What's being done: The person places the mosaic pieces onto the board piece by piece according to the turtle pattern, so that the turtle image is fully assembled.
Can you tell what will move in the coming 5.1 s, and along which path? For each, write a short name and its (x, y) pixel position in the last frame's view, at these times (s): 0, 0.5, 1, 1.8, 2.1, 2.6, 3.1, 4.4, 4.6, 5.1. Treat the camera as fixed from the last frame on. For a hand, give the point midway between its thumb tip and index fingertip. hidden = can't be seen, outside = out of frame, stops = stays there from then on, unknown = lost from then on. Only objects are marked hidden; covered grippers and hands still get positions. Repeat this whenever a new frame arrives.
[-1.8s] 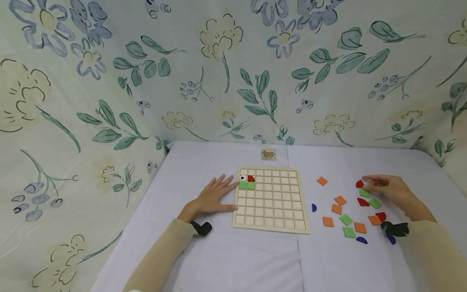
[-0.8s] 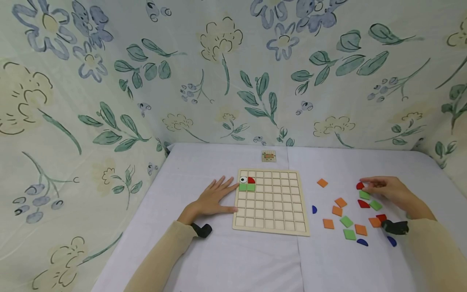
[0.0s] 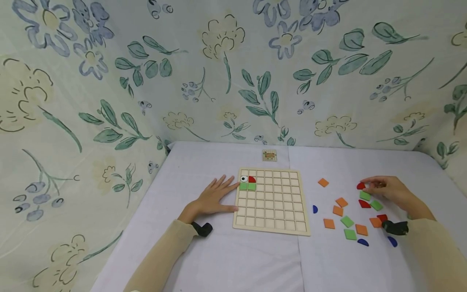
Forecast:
red quarter-circle tile: (361, 186) (360, 186) (350, 179) (300, 178) (285, 180) (268, 185) (261, 186) stops
right hand: (368, 187) (368, 187) (357, 182) (307, 180) (292, 182) (274, 185) (267, 187) (266, 188) (265, 189) (274, 183)

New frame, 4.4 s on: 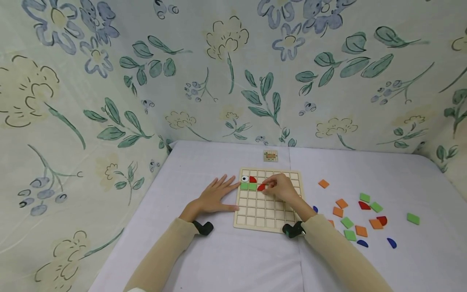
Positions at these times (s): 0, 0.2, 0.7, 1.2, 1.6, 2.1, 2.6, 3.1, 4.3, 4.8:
right hand: (267, 188) (266, 189) (275, 183) (309, 176) (342, 177) (369, 188) (374, 195) (372, 198) (372, 199) (365, 193)

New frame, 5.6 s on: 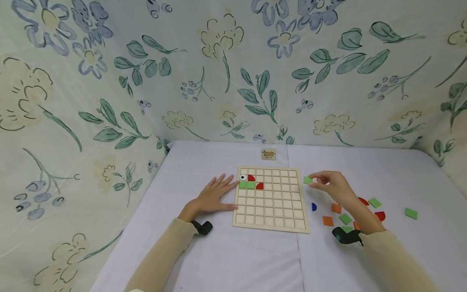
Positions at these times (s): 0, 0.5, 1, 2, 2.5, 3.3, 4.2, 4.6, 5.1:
green square tile: (308, 180) (280, 182) (269, 185) stops
right hand: (314, 182) (285, 184) (275, 186) (273, 187) (276, 183) (318, 173) (328, 183) stops

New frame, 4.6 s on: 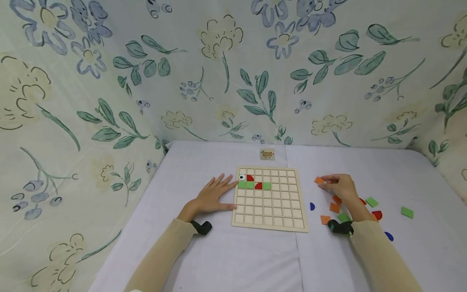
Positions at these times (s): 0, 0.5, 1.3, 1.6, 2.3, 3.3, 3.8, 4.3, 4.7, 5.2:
orange square tile: (319, 180) (317, 180) (302, 178) (289, 181) (276, 185) stops
right hand: (326, 183) (324, 182) (308, 180) (294, 181) (280, 186) (281, 187) (302, 177) (340, 185) (361, 191) (363, 199)

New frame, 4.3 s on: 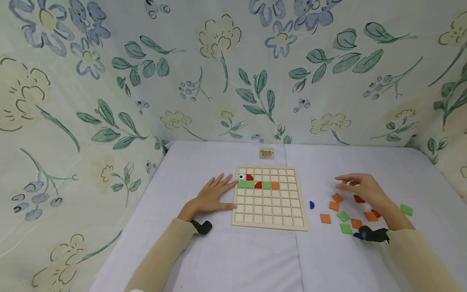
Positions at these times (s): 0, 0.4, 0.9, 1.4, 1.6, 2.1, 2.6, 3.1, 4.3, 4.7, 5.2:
red quarter-circle tile: (359, 199) (359, 199) (358, 198) (359, 197) (358, 198) (358, 196) (351, 191) (325, 185) (286, 182) stops
right hand: (340, 183) (360, 189) (362, 197) (362, 199) (362, 200) (361, 199) (355, 193) (328, 187) (288, 184) stops

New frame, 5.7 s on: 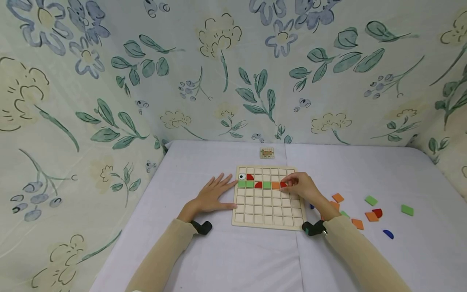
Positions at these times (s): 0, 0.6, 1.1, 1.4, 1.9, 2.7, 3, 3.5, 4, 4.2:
right hand: (286, 187) (293, 182) (329, 180) (353, 184) (376, 195) (379, 201) (380, 202) (380, 203) (378, 201) (371, 197)

